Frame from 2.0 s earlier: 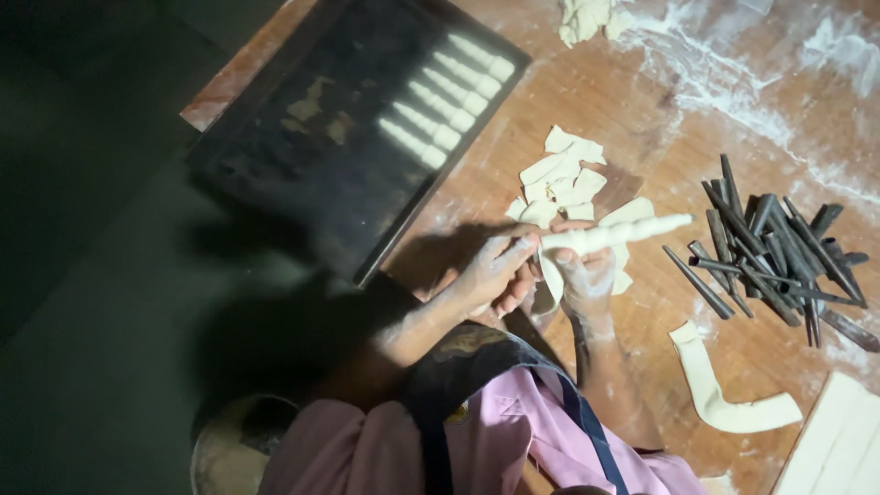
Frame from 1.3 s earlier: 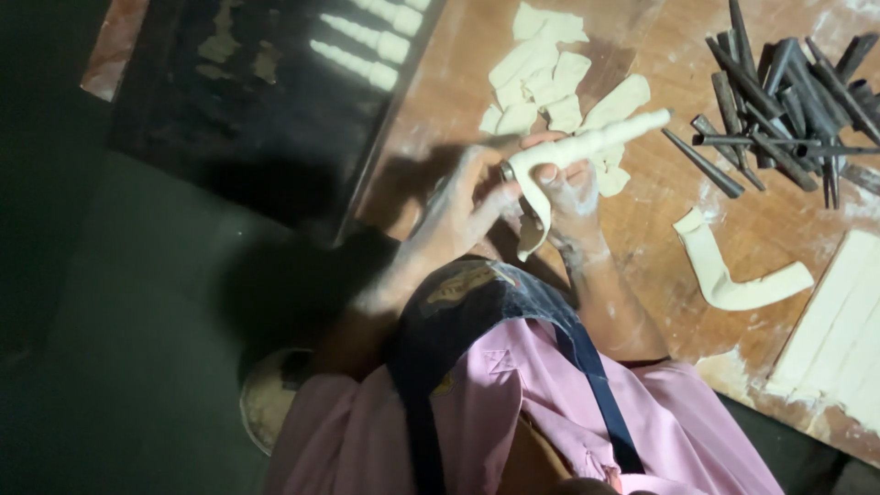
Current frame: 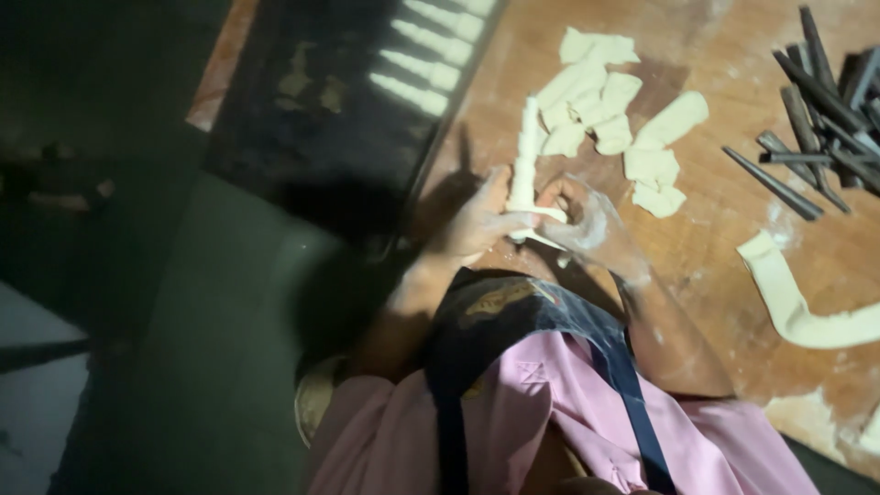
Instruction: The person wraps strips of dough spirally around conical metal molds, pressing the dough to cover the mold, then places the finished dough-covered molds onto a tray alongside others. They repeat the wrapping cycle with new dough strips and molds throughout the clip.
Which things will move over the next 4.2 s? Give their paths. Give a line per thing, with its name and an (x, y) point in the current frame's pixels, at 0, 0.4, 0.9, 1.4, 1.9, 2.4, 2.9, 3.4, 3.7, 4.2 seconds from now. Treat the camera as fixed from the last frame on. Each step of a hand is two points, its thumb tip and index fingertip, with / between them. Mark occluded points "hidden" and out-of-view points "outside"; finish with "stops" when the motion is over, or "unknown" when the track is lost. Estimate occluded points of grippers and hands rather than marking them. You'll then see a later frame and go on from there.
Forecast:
dough-wrapped cone mold: (527, 162) (476, 143) (461, 151) (439, 164) (374, 153) (344, 102) (375, 103) (369, 79) stops
small dough scrap: hidden (560, 208) (563, 173) stops
left hand: (531, 214)/(535, 179) (498, 199)/(500, 164) (491, 204)/(495, 170) (481, 214)/(485, 172) (355, 142)/(339, 110) (342, 110)/(328, 103) (348, 106)/(344, 94) (356, 112)/(346, 90) (374, 125)/(370, 118) (492, 152)/(488, 144)
right hand: (534, 223)/(543, 210) (555, 207)/(562, 197) (509, 224)/(511, 156) (520, 207)/(505, 182) (467, 188)/(471, 175) (407, 143)/(412, 121) (452, 149)/(458, 142) (544, 112)/(558, 105) (742, 110)/(764, 104) unknown

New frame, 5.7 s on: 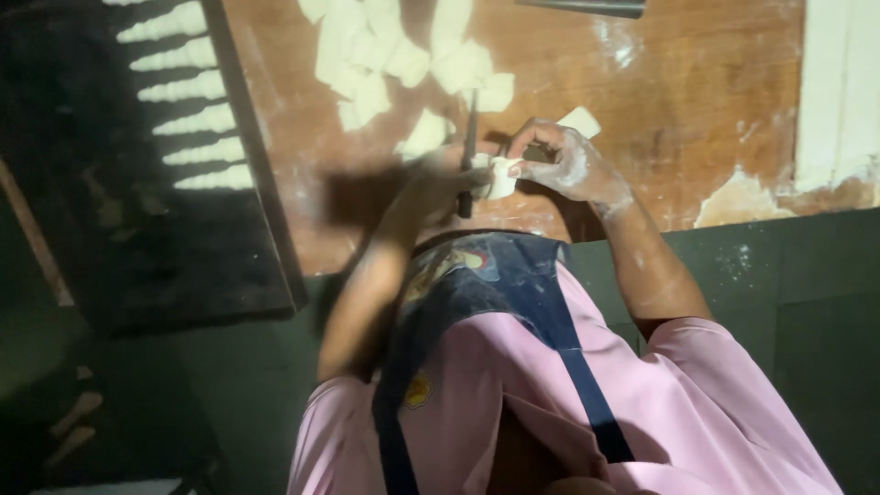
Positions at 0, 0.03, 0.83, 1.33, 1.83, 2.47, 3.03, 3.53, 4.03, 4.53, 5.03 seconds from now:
conical metal mold: (469, 151) (460, 156) (317, 194) (386, 204) (359, 187) (348, 168) (344, 169) (353, 162) (355, 158) (349, 165) (351, 165)
long dough strip: (503, 176) (498, 178) (556, 130) (572, 156) (528, 153) (460, 166) stops
left hand: (495, 172)/(502, 149) (488, 173)/(493, 154) (369, 206)/(363, 187) (392, 218)/(395, 208) (373, 194)/(354, 174) (354, 184)/(348, 162) (347, 183)/(344, 164) stops

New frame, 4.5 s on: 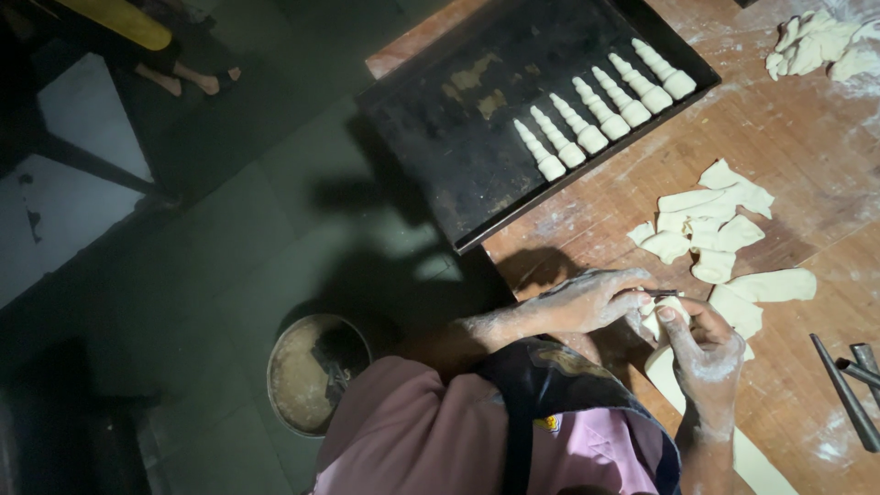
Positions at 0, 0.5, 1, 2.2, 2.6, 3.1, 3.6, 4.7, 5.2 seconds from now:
conical metal mold: (649, 293) (650, 294) (650, 294) (628, 283) (629, 291) (630, 304) hidden (656, 346) (672, 360)
long dough strip: (665, 377) (664, 378) (664, 378) (665, 375) (757, 454) (753, 447) (750, 441) (767, 457) (755, 466)
left hand: (644, 300)/(650, 287) (643, 299)/(646, 290) (643, 299)/(646, 291) (636, 293)/(641, 277) (629, 296)/(641, 287) (622, 306)/(626, 305) (648, 315)/(646, 318) (652, 349)/(643, 355) (667, 347)/(678, 364)
right hand: (667, 313)/(665, 306) (665, 314)/(665, 305) (665, 313)/(665, 306) (665, 311)/(663, 304) (660, 315)/(659, 312) (644, 321)/(642, 319) (636, 322)/(644, 320) (675, 343)/(681, 330) (701, 355)/(707, 337)

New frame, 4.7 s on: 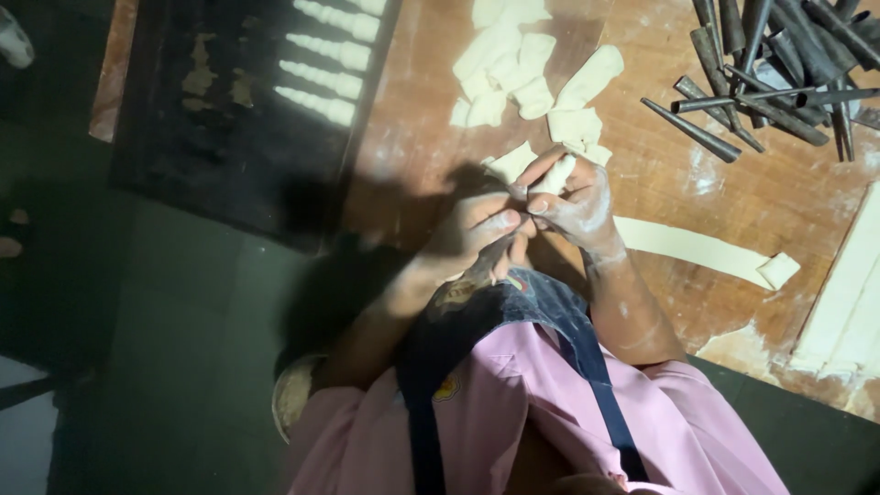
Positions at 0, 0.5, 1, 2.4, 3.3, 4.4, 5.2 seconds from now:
conical metal mold: (520, 209) (542, 209) (552, 160) (547, 126) (557, 125) (573, 119) (584, 144)
long dough strip: (653, 239) (650, 253) (565, 149) (556, 118) (557, 125) (573, 119) (584, 144)
left hand: (517, 215)/(518, 223) (525, 206)/(547, 211) (509, 212)/(514, 192) (507, 181)/(509, 183) (486, 177)/(514, 206) (508, 181)/(512, 172) (512, 208)/(505, 184)
right hand: (530, 196)/(531, 179) (560, 188)/(561, 163) (557, 163)/(566, 143) (539, 146)/(539, 118) (541, 171)/(538, 134) (544, 161)/(540, 130) (539, 186)/(541, 154)

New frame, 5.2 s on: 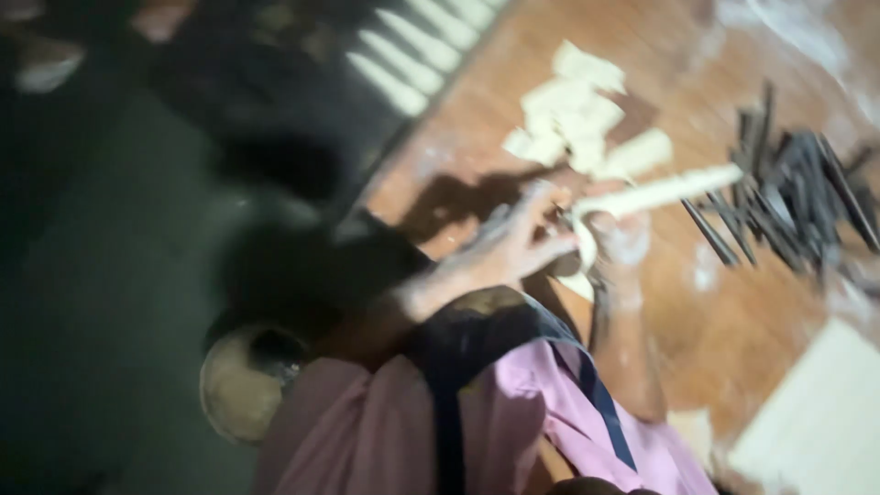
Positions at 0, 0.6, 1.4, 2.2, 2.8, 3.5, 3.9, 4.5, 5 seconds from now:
conical metal mold: (653, 194) (649, 202) (589, 203) (505, 149) (519, 174) (388, 104) (355, 92) (373, 90) (373, 90)
long dough strip: (653, 194) (649, 202) (589, 203) (505, 149) (519, 174) (388, 104) (355, 92) (373, 90) (373, 90)
left hand: (571, 230)/(568, 207) (575, 232)/(570, 202) (548, 223)/(541, 203) (518, 209)/(523, 185) (537, 235)/(560, 208) (351, 80)/(332, 37) (325, 80)/(320, 70) (334, 97)/(333, 97) (401, 106)/(400, 90)
right hand: (598, 219)/(599, 191) (604, 225)/(590, 194) (538, 251)/(540, 236) (538, 220)/(549, 217) (561, 226)/(544, 176) (446, 158)/(452, 148) (391, 122)/(399, 105) (445, 120)/(455, 108) (706, 174)/(724, 169)

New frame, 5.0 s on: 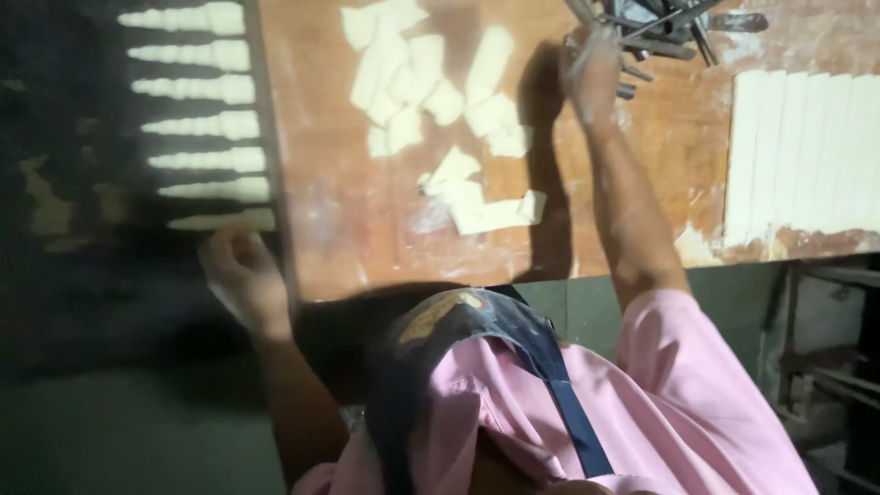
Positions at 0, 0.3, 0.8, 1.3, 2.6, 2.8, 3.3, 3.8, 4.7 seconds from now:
conical metal mold: hidden hidden (493, 101) (375, 149) hidden hidden (458, 215) (488, 212) (514, 183)
short dough strip: (492, 216) (492, 216) (492, 216) (492, 216) (459, 203) (462, 201) (471, 179) (499, 171) (527, 160)
left hand: (254, 234)/(240, 224) (378, 237)/(365, 228) (510, 134)/(489, 115) (418, 158)/(416, 150) (436, 206)/(433, 184) (440, 201)/(441, 193) (457, 231)/(440, 221) (471, 239)/(488, 237) (476, 235)/(488, 229)
right hand: (560, 53)/(572, 38) outside (543, 119)/(526, 111) (491, 167)/(488, 161) (447, 196)/(454, 197) (445, 203)/(451, 197) (472, 189)/(477, 172) (480, 214)/(478, 193) (490, 213)/(490, 175)

